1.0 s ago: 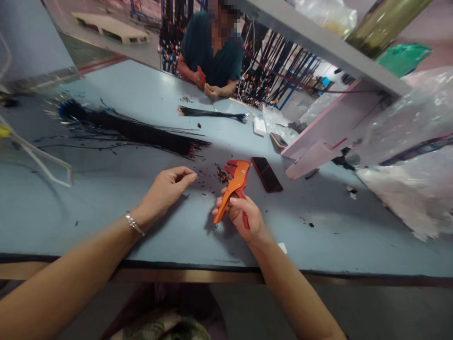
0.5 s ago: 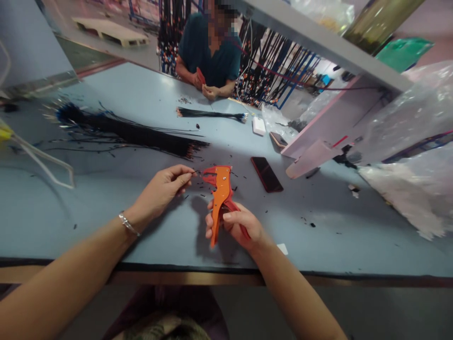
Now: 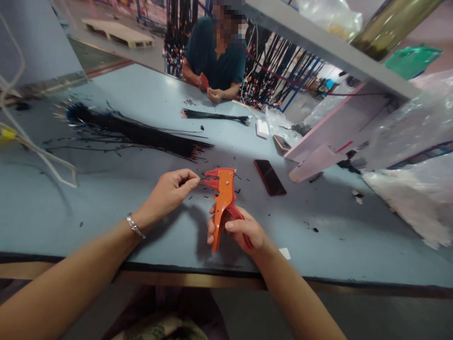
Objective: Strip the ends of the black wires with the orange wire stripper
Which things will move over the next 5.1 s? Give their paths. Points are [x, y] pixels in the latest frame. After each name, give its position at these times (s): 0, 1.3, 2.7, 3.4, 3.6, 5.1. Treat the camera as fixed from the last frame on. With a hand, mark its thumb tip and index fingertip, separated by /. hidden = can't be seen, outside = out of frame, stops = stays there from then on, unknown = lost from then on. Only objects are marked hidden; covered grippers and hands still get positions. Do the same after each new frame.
right hand: [226, 226]/[213, 213] [223, 233]/[212, 220] [218, 233]/[215, 227] [214, 229]/[218, 233] [214, 228]/[218, 229] [216, 220]/[214, 204]

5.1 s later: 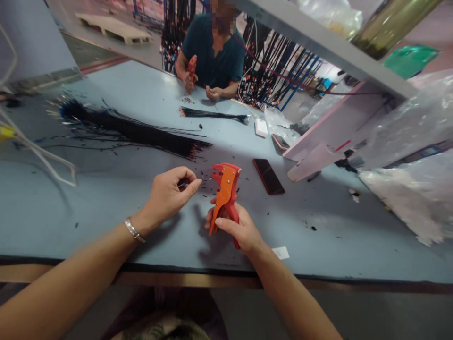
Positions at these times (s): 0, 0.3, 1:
orange wire stripper: [226, 192] [221, 194] [217, 194]
single black wire: [201, 180] [195, 189] [198, 194]
left hand: [201, 181]/[194, 187] [205, 188]/[201, 194] [207, 195]/[205, 202]
right hand: [215, 220]/[213, 204] [210, 223]/[209, 207] [206, 219]/[210, 215]

